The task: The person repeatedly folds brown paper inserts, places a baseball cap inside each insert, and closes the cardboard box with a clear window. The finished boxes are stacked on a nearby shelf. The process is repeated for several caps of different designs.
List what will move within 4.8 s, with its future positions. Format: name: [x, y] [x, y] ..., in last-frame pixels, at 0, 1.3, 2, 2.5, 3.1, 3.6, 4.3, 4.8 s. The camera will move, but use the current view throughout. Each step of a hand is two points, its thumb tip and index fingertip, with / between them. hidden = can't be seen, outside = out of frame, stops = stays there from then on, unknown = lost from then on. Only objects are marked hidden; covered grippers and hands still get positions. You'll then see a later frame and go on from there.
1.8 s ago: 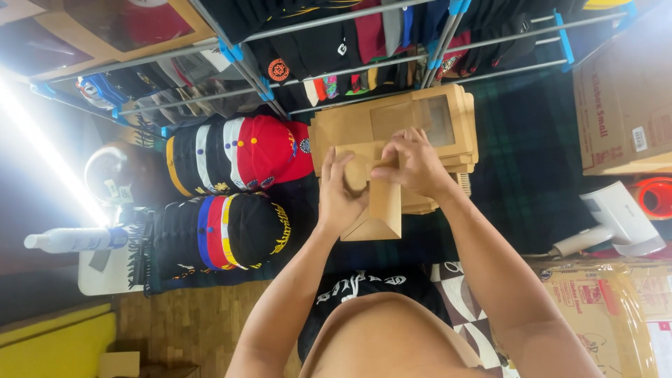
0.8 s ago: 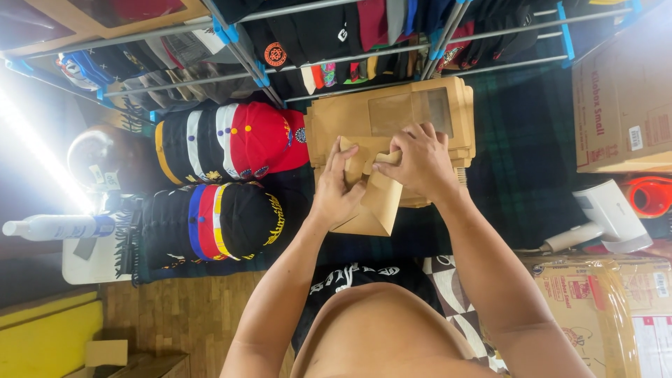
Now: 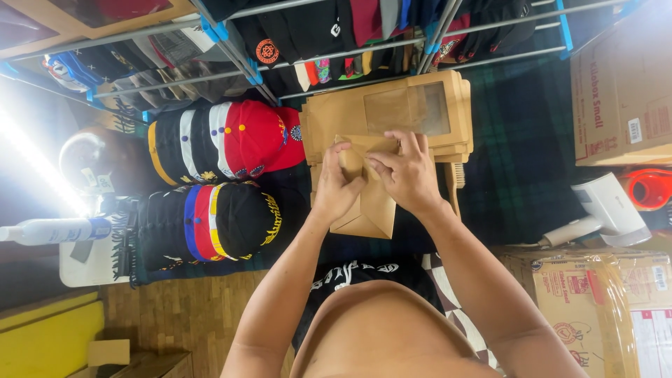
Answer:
brown cardboard window box: [363, 191] [359, 193] [378, 152] [377, 155] [371, 153] [377, 157] [388, 153] [397, 144]
black cap with yellow lettering: [252, 218] [252, 218] [252, 218] [252, 218] [252, 218] [252, 218] [252, 218] [268, 205]
left hand: [363, 176]/[350, 143] [373, 202]/[314, 145] [312, 129]/[307, 126] [329, 161]/[339, 154] [323, 125]/[310, 122] [342, 165]/[330, 134] [331, 132]/[334, 125] [289, 215]/[252, 199]
right hand: [373, 159]/[373, 155] [395, 179]/[354, 153] [449, 152]/[438, 150] [399, 140]/[401, 150] [441, 154]/[446, 137] [428, 171]/[435, 158] [438, 158]/[445, 150] [439, 148]/[470, 132]

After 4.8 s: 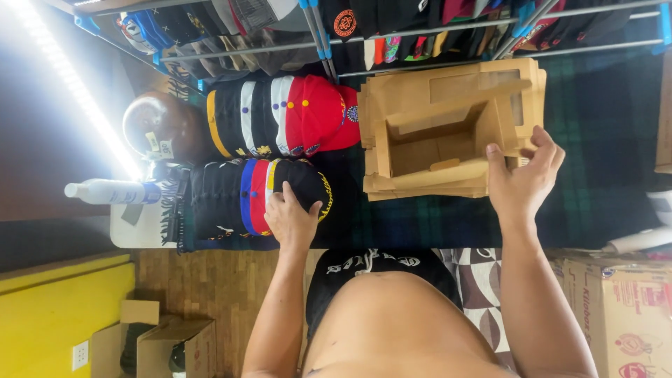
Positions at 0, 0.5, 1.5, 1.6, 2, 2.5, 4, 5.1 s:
brown cardboard window box: [446, 139] [456, 149] [422, 97] [423, 100] [415, 137] [415, 139] [414, 134] [418, 131]
black cap with yellow lettering: [302, 191] [322, 201] [422, 139] [418, 133] stops
left hand: [319, 203]/[284, 183] [315, 198]/[303, 182] [359, 147]/[367, 138] [361, 167]/[365, 134] [356, 144]/[372, 130] [364, 143]/[370, 104] [378, 167]/[342, 137] [366, 159]/[373, 152]
right hand: [494, 146]/[532, 131] [461, 181]/[466, 165] [488, 160]/[483, 153] [475, 158]/[474, 149] [453, 160]/[431, 145] [440, 143]/[430, 138] [481, 176]/[467, 127] [452, 166]/[449, 155]

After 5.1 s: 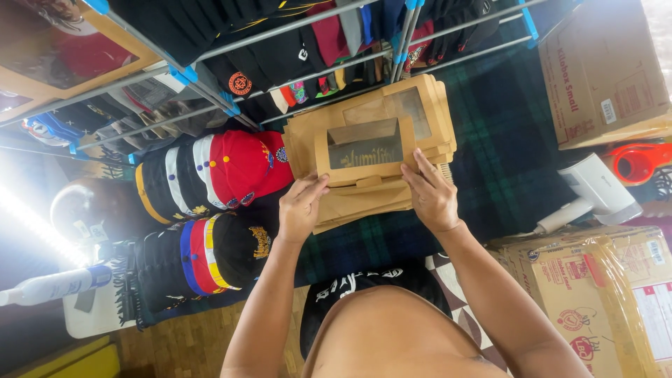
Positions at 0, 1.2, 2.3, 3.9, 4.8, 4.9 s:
brown cardboard window box: [364, 152] [364, 152] [43, 183] outside hidden hidden
black cap with yellow lettering: [364, 156] [363, 158] [38, 192] outside hidden hidden
brown cardboard window box: [410, 116] [410, 116] [410, 116] [410, 116] [392, 130] [382, 135]
left hand: [326, 186]/[330, 179] [366, 184]/[362, 183] [120, 285]/[71, 264] outside [76, 64]/[33, 17] [174, 137]/[156, 118]
right hand: [407, 175]/[401, 167] [402, 173]/[405, 167] [201, 231]/[185, 100] [186, 105]/[160, 58] [394, 203]/[398, 185] [393, 202]/[398, 184]

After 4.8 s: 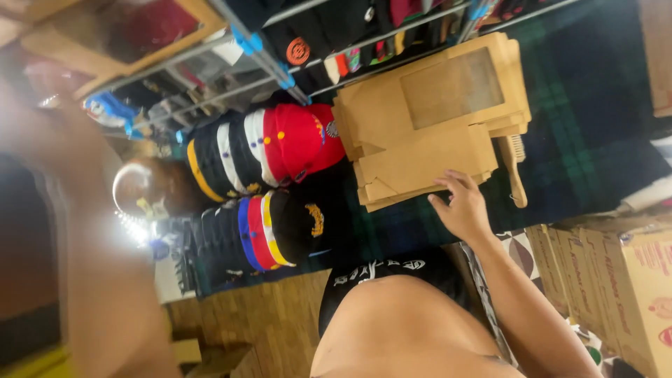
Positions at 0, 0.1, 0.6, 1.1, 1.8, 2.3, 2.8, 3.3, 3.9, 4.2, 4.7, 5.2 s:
brown cardboard window box: [430, 121] [418, 126] [410, 137] [417, 138] [398, 116] [408, 150] [412, 160] [429, 165] [449, 131] [422, 149] [420, 146] [414, 139]
left hand: [95, 75]/[44, 28] [202, 145]/[182, 127] [317, 233]/[299, 216] [357, 197]/[341, 184] [400, 279]/[365, 192] [397, 257]/[396, 190] [445, 237]/[458, 185] [464, 245]/[462, 198] [446, 182]/[423, 164] [427, 155]/[416, 150] [442, 174]/[435, 156] [425, 154]/[392, 136]
right hand: [431, 200]/[435, 181] [429, 198]/[435, 179] [434, 185]/[456, 158] [450, 184]/[469, 170] [496, 149]/[500, 137] [491, 159]/[495, 149] [449, 206]/[460, 176] [457, 207]/[459, 204] [499, 169]/[505, 151] [475, 160]/[483, 120] [467, 150]/[476, 114] [458, 152]/[470, 105]

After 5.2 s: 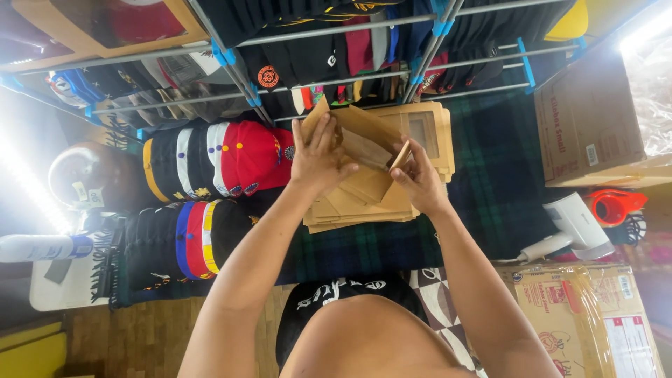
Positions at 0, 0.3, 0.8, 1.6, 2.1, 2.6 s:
brown cardboard window box: [359, 155] [349, 160] [338, 164] [351, 167] [351, 172] [352, 165]
left hand: [365, 166]/[343, 152] [365, 182]/[348, 170] [359, 184]/[347, 183] [313, 180]/[317, 147] [322, 182]/[341, 158] [326, 200]/[336, 147]
right hand: [392, 171]/[405, 137] [376, 174]/[395, 139] [359, 175]/[361, 145] [336, 197]/[338, 173] [341, 207]/[340, 182] [343, 207]/[336, 182]

